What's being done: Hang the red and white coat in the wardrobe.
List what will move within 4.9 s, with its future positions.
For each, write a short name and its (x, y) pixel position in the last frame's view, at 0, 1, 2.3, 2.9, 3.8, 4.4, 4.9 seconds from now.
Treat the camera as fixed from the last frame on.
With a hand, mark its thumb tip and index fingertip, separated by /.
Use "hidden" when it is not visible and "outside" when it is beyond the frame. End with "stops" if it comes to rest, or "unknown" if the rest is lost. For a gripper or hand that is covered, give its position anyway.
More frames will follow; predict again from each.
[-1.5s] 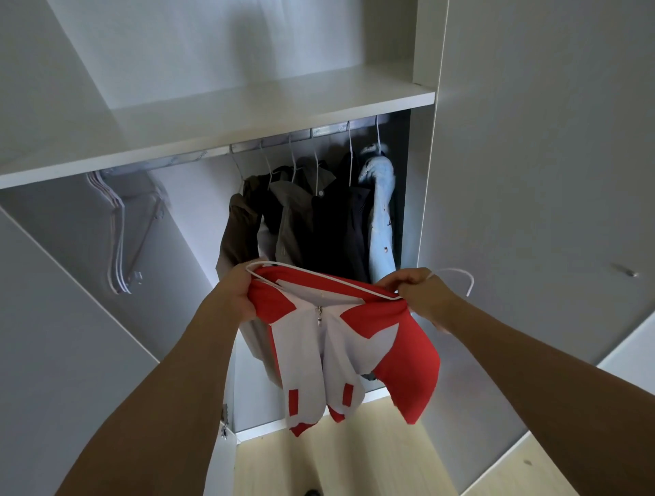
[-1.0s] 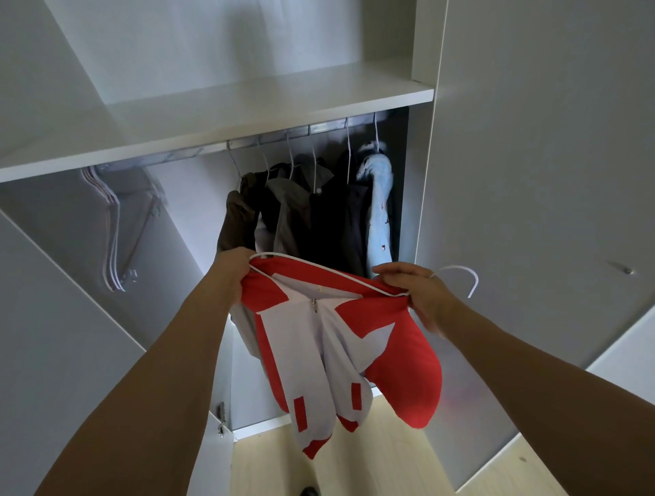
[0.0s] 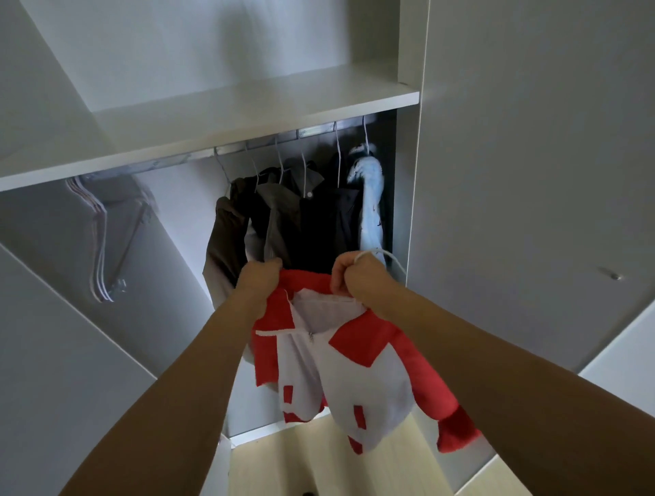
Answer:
red and white coat: (338, 358) (307, 408) (75, 483) (83, 324) (143, 276) (165, 260) (141, 242)
white wire hanger: (353, 281) (305, 296) (69, 320) (125, 234) (168, 184) (204, 192) (192, 182)
left hand: (280, 259)/(283, 273) (253, 326)/(266, 323) (58, 375)/(75, 380) (127, 269)/(137, 274) (162, 200)/(173, 210) (202, 211)/(206, 224) (189, 230)/(190, 227)
right hand: (354, 282)/(333, 286) (285, 266)/(271, 265) (166, 318)/(153, 298) (146, 238)/(143, 245) (176, 190)/(165, 190) (208, 193)/(203, 195) (226, 204)/(227, 197)

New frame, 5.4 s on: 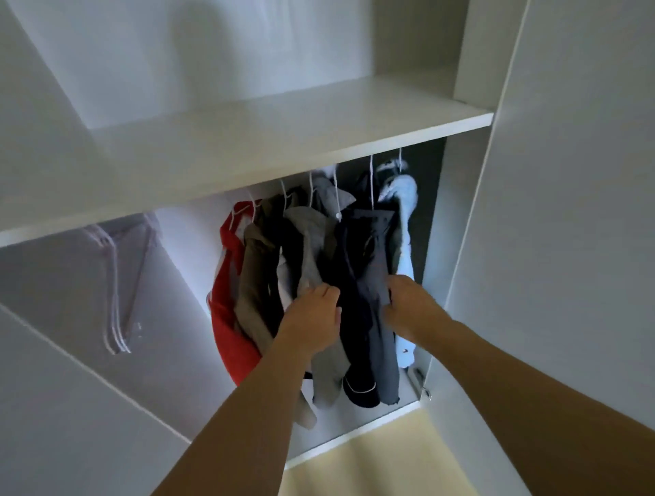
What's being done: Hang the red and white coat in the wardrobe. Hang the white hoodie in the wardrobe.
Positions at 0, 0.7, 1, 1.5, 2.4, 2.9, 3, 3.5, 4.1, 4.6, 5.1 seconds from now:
left hand: (340, 304)/(337, 288) (509, 468)/(514, 446) outside unknown
right hand: (393, 307)/(387, 300) outside outside unknown

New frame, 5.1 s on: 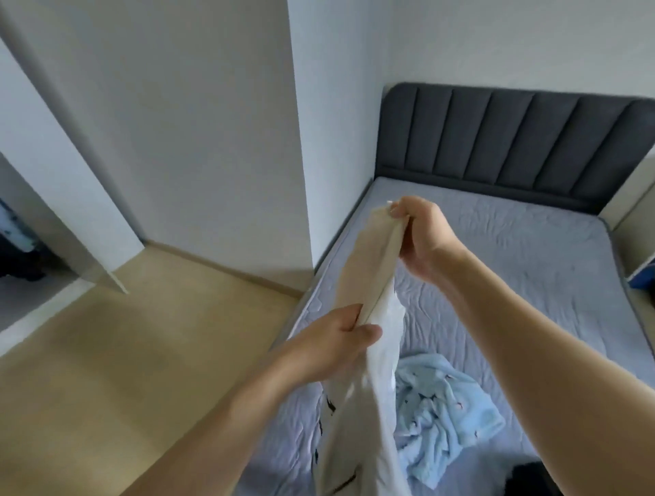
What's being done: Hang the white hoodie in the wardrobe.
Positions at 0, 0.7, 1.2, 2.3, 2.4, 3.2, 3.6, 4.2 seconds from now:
white hoodie with dark lettering: (363, 384) (146, 310) (39, 299) outside outside outside outside outside
left hand: (380, 330)/(367, 343) (155, 188)/(169, 129) (69, 119)/(26, 112) outside outside outside outside outside
right hand: (389, 223)/(384, 222) (202, 149)/(192, 130) (239, 193)/(221, 199) outside outside outside outside outside

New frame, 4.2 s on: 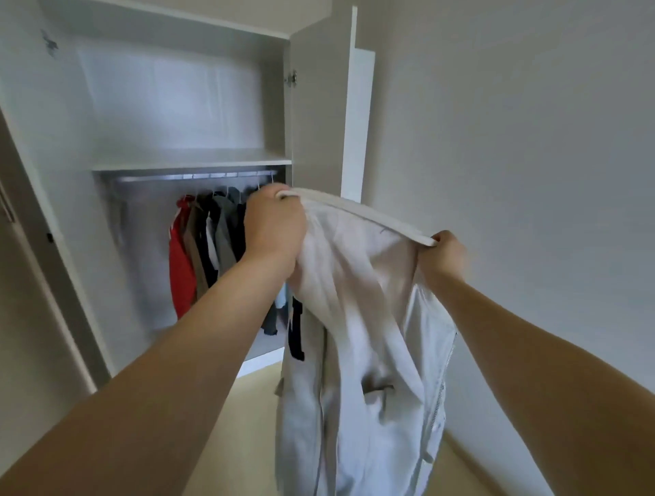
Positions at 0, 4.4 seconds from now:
white hoodie with dark lettering: (363, 343) (261, 246)
left hand: (283, 207)/(300, 206) (199, 172)/(202, 180)
right hand: (430, 249)/(428, 249) (260, 199)/(261, 202)

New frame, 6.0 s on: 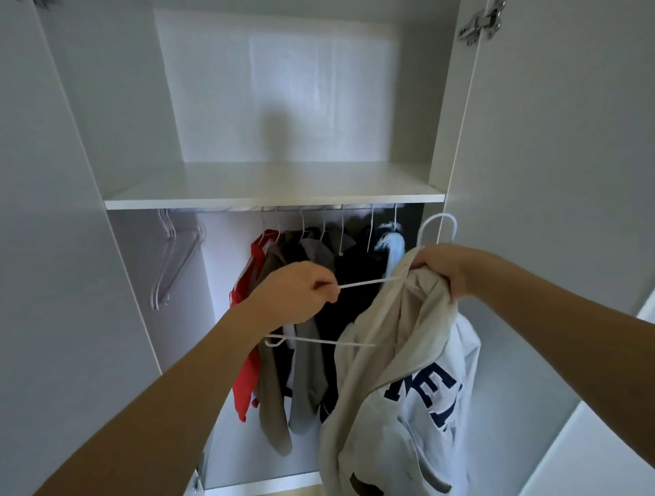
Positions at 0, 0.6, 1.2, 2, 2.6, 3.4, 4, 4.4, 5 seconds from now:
white hoodie with dark lettering: (401, 389) (420, 386) (448, 392) (327, 370) (355, 366) (329, 370) (217, 457) outside (122, 427)
white wire hanger: (397, 289) (410, 272) (434, 275) (339, 250) (345, 250) (339, 253) (211, 330) (99, 362) (120, 304)
left hand: (335, 286)/(336, 302) (335, 279)/(320, 258) (365, 347)/(364, 358) (311, 280)/(307, 298) (277, 254)/(266, 263) (305, 254)/(294, 263) (169, 368)/(157, 392) (48, 410)/(27, 447) (90, 350)/(90, 351)
right hand: (412, 269)/(410, 275) (427, 243)/(420, 252) (456, 245)/(454, 259) (352, 242)/(351, 254) (379, 293)/(357, 266) (340, 267)/(332, 261) (208, 345)/(206, 349) (108, 367)/(104, 376) (137, 312)/(139, 310)

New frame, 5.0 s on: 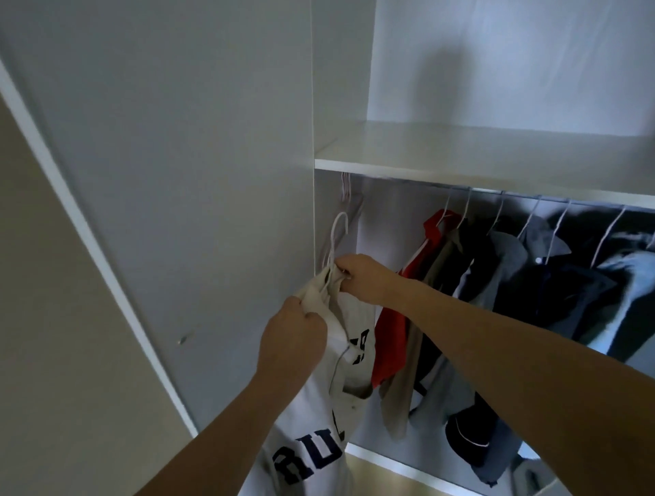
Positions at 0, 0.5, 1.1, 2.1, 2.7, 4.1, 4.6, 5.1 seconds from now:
white hoodie with dark lettering: (322, 404) (355, 329) (354, 305) (376, 286) (391, 276) (396, 280) (394, 283) (394, 289)
white wire hanger: (330, 274) (356, 239) (360, 225) (383, 208) (410, 197) (421, 210) stops
left hand: (304, 316)/(307, 320) (338, 263)/(335, 261) (343, 246)/(341, 242) (373, 226)/(371, 222) (399, 213)/(397, 208) (412, 231)/(405, 222) (412, 240)/(404, 234) (417, 237)/(409, 231)
right hand: (335, 282)/(343, 284) (360, 250)/(349, 244) (367, 225)/(371, 225) (388, 208)/(388, 206) (416, 194)/(413, 194) (426, 210)/(425, 208) (427, 214)/(425, 215) (440, 220)/(440, 221)

